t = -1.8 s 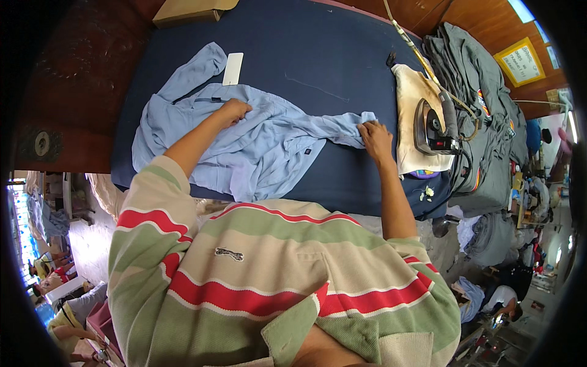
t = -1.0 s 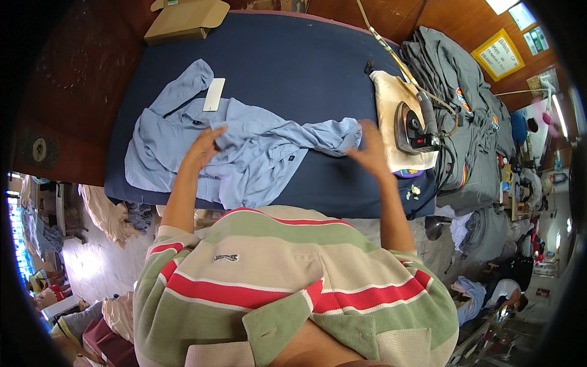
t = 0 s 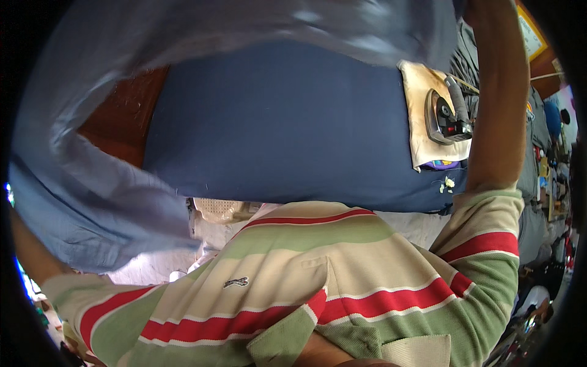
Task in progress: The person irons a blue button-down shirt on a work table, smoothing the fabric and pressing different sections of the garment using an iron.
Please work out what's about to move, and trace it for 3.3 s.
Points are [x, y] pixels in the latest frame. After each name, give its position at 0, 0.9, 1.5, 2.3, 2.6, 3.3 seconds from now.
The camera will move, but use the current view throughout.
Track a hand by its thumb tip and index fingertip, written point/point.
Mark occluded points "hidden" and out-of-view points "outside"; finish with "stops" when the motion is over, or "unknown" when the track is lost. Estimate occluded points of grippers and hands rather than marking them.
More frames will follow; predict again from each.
light blue button-down shirt: [119, 46] [232, 103] [225, 94] [246, 98] [251, 94] [248, 87]
left hand: [41, 105]/[38, 102] [204, 103]/[200, 100] [202, 85]/[199, 84] [292, 132]/[297, 127] [289, 67]/[293, 61] [253, 75]/[244, 75]

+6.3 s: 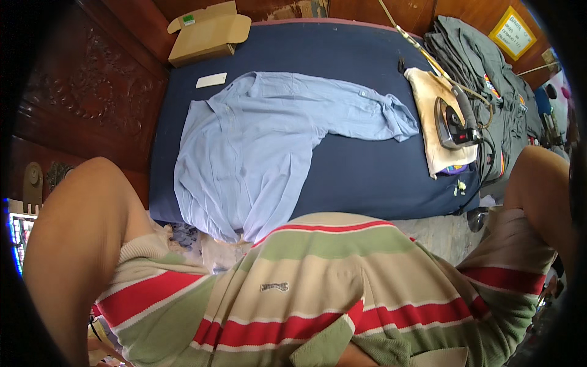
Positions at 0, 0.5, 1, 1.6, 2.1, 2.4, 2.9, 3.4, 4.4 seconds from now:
light blue button-down shirt: [264, 136] [264, 136] [264, 134] [277, 138] [272, 139] [268, 136] [267, 135] [265, 134] [273, 134]
steam iron with grey handle: [455, 124] [455, 124] [455, 124] [455, 124] [455, 124] [455, 124] [455, 124] [455, 124] [414, 112]

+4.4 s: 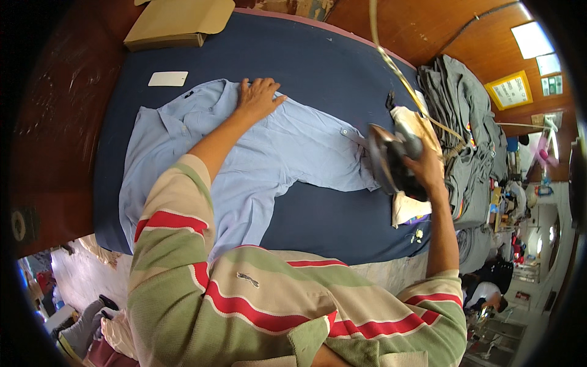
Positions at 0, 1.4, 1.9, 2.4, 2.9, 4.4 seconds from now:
light blue button-down shirt: [234, 151] [231, 159] [230, 156] [227, 156] [227, 157] [225, 161]
steam iron with grey handle: [396, 163] [301, 111] [296, 113] [299, 139] [295, 110] [322, 179]
left hand: [284, 100]/[279, 84] [253, 94]/[247, 89] [258, 94]/[253, 83] [253, 113]/[248, 109] [251, 113]/[246, 110] [275, 179]/[279, 173]
right hand: [405, 159]/[414, 142] [291, 83]/[309, 84] [289, 82]/[307, 85] [296, 116]/[311, 110] [290, 78]/[306, 77] [326, 169]/[328, 150]

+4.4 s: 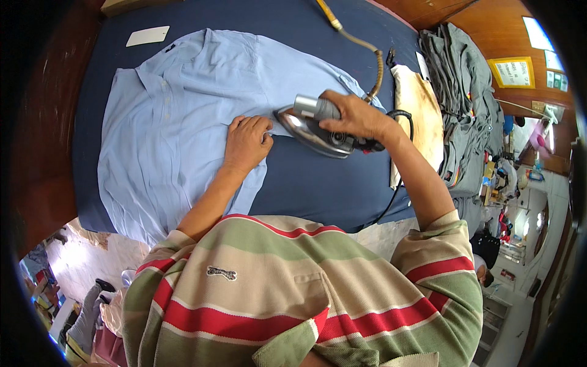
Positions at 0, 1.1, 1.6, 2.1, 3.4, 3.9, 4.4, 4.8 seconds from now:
light blue button-down shirt: [209, 117] [205, 113] [220, 112] [211, 129] hidden [244, 29] [209, 34] [188, 111]
steam iron with grey handle: [321, 130] [315, 97] [346, 98] [362, 174] [423, 143] stops
left hand: [265, 134]/[269, 127] [277, 105]/[275, 94] [261, 49]/[266, 32] [249, 51]/[238, 59] unknown
right hand: [324, 122]/[324, 102] [310, 66]/[324, 60] [346, 69]/[355, 68] [376, 162]/[379, 135] [291, 139]/[260, 61] [325, 114]/[320, 96] [500, 82]/[508, 61] [325, 150]/[317, 135]

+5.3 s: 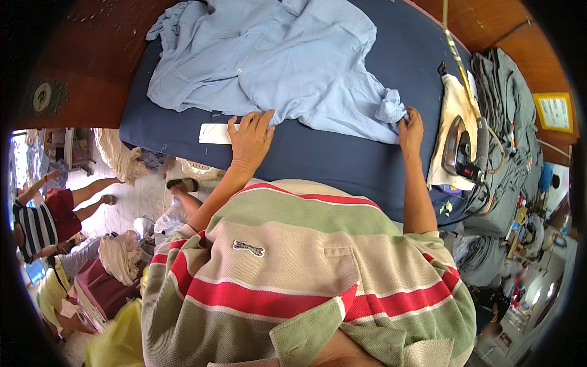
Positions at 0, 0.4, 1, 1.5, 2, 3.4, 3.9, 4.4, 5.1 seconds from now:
light blue button-down shirt: [275, 62] [280, 75] [291, 72] [281, 69] [291, 70] [291, 71] [287, 67] [294, 73] [296, 74]
left hand: [271, 128]/[271, 111] [251, 116]/[247, 93] [323, 99]/[329, 80] [341, 85]/[344, 73] [376, 114]/[386, 105] [367, 154]/[371, 148] [339, 74]/[344, 70] [372, 125]/[377, 117] [371, 131]/[369, 127]
right hand: [401, 118]/[409, 111] [424, 122]/[427, 124] [403, 105]/[404, 99] [394, 100]/[399, 101] [433, 144]/[439, 149] [398, 96]/[402, 90] [390, 126]/[393, 109] [385, 159]/[388, 144] [387, 141]/[395, 134]

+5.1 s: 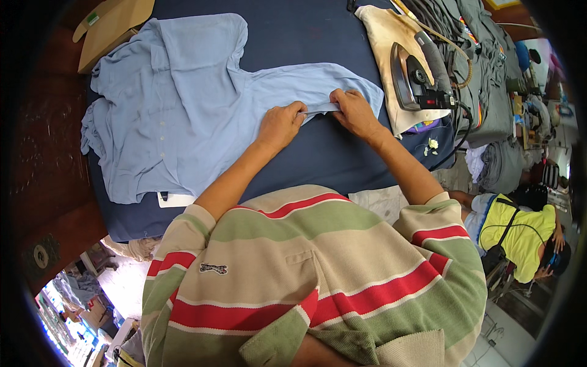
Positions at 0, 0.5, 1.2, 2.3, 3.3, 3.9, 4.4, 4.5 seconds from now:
light blue button-down shirt: [204, 110] [204, 110] [202, 110] [196, 109] [190, 111] [189, 113] stops
steam iron with grey handle: [417, 79] [417, 79] [417, 79] [417, 79] [409, 73] [302, 99] [280, 84] [274, 86]
left hand: [305, 116]/[301, 112] [305, 131]/[302, 122] [301, 149]/[295, 146] [280, 100]/[265, 77] [288, 101]/[280, 78] [249, 80]/[242, 75] [240, 73]/[236, 70] [233, 70]/[231, 64]
right hand: [328, 116]/[332, 104] [335, 122]/[337, 116] [322, 117]/[312, 108] [309, 97]/[315, 74] [408, 51]/[414, 38] [284, 83]/[299, 66] [262, 64]/[285, 54] [255, 62]/[279, 51]

